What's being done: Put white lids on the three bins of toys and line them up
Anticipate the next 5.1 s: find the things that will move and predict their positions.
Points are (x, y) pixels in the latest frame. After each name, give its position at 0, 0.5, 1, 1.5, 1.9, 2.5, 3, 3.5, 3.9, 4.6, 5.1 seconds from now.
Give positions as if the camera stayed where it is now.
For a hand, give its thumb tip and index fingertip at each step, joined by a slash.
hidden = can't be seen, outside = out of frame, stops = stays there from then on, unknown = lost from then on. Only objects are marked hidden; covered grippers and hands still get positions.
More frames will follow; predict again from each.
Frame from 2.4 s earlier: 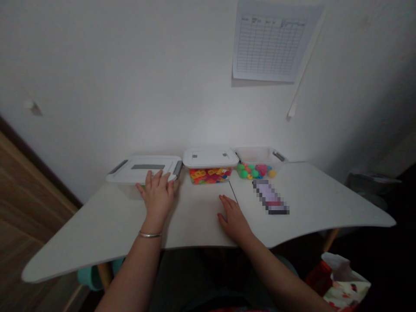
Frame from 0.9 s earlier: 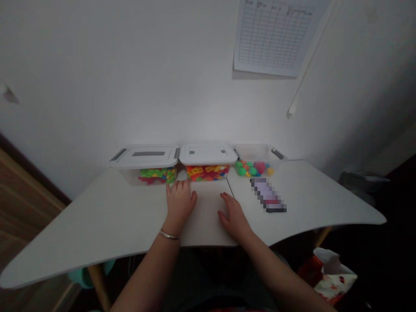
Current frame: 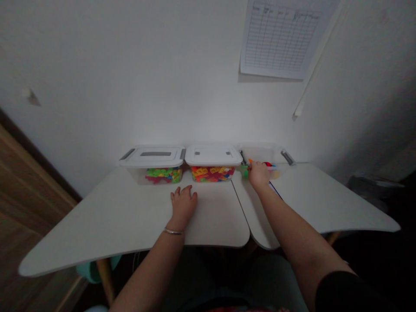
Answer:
clear bin of colorful balls: (266, 163) (276, 166) (255, 191) (226, 197) (224, 199) (224, 200) (213, 203) (200, 197) (201, 196) (202, 198) (208, 197)
white lid with gray handle: (213, 154) (213, 154) (213, 154) (213, 154) (213, 154) (213, 154) (213, 154) (213, 154) (213, 154) (213, 154) (234, 150)
left hand: (193, 193)/(191, 187) (193, 193)/(194, 188) (193, 189)/(197, 188) (192, 187)/(197, 188) (182, 185)/(186, 173) (201, 200)/(204, 204) (189, 198)/(188, 206) (212, 204)/(212, 202) (223, 210)/(204, 210) (223, 210)/(202, 212) (226, 208)/(212, 208)
right hand: (251, 168)/(250, 166) (258, 170)/(258, 168) (237, 202)/(233, 199) (210, 219)/(200, 206) (258, 189)/(258, 179) (262, 196)/(256, 197) (244, 197)/(242, 205) (238, 205)/(233, 210) (240, 194)/(236, 195) (239, 166)/(236, 163) (256, 174)/(258, 176)

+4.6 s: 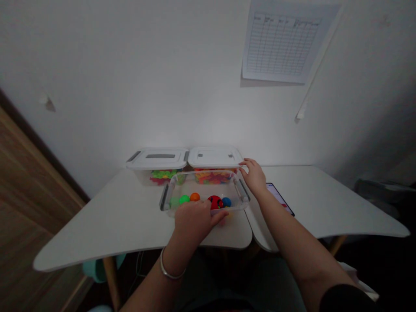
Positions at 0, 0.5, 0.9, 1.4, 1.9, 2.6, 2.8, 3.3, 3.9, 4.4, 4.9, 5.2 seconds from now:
clear bin of colorful balls: (205, 198) (211, 198) (212, 217) (212, 217) (212, 217) (212, 217) (212, 217) (214, 214) (216, 214) (220, 216) stops
white lid with gray handle: (216, 156) (237, 152) (219, 175) (210, 190) (214, 198) (211, 177) (212, 180) (213, 185) (214, 187) (220, 189) stops
left hand: (226, 211)/(205, 212) (228, 209)/(214, 209) (189, 202)/(179, 189) (172, 194)/(169, 185) (172, 196)/(151, 180) (179, 185)/(169, 165) (183, 187)/(173, 173) (185, 192)/(180, 181) (184, 192)/(181, 183) (182, 191)/(175, 177) (188, 195)/(186, 181) (185, 195)/(179, 180)
right hand: (241, 168)/(239, 165) (258, 176)/(260, 178) (260, 198)/(263, 202) (252, 203)/(255, 201) (257, 195)/(252, 183) (248, 192)/(251, 178) (246, 194)/(249, 179) (245, 196)/(246, 184) (249, 195)/(246, 187) (257, 193)/(257, 184) stops

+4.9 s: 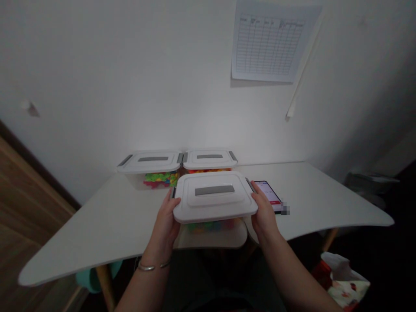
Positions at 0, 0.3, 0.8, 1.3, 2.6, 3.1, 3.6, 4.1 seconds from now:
clear bin of colorful balls: (213, 218) (213, 217) (214, 217) (214, 217) (217, 208) (222, 206) (229, 205) (244, 201)
white lid with gray handle: (214, 191) (214, 191) (215, 190) (215, 191) (218, 185) (224, 185) (231, 187) (247, 185)
left hand: (182, 197)/(181, 183) (180, 197)/(173, 183) (181, 197)/(173, 182) (189, 196)/(182, 182) (194, 203)/(176, 183) (197, 199)/(183, 183) (197, 202)/(192, 188) (202, 218)/(196, 205)
right hand: (251, 193)/(249, 181) (250, 194)/(248, 181) (250, 195)/(247, 181) (247, 195)/(243, 181) (238, 198)/(245, 183) (214, 217)/(210, 205) (219, 211)/(213, 209) (246, 212)/(234, 212)

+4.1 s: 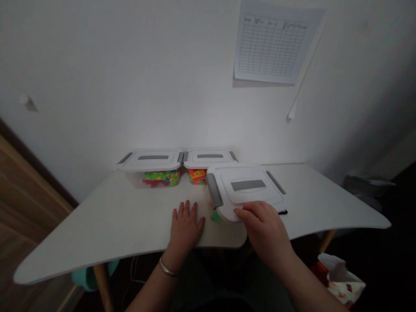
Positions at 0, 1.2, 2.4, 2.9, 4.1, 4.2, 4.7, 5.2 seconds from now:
clear bin of colorful balls: (244, 201) (258, 168) stops
white lid with gray handle: (248, 185) (260, 155) stops
right hand: (246, 212)/(234, 212) (258, 165)/(256, 163) (264, 206)/(266, 198) (265, 209)/(271, 205) stops

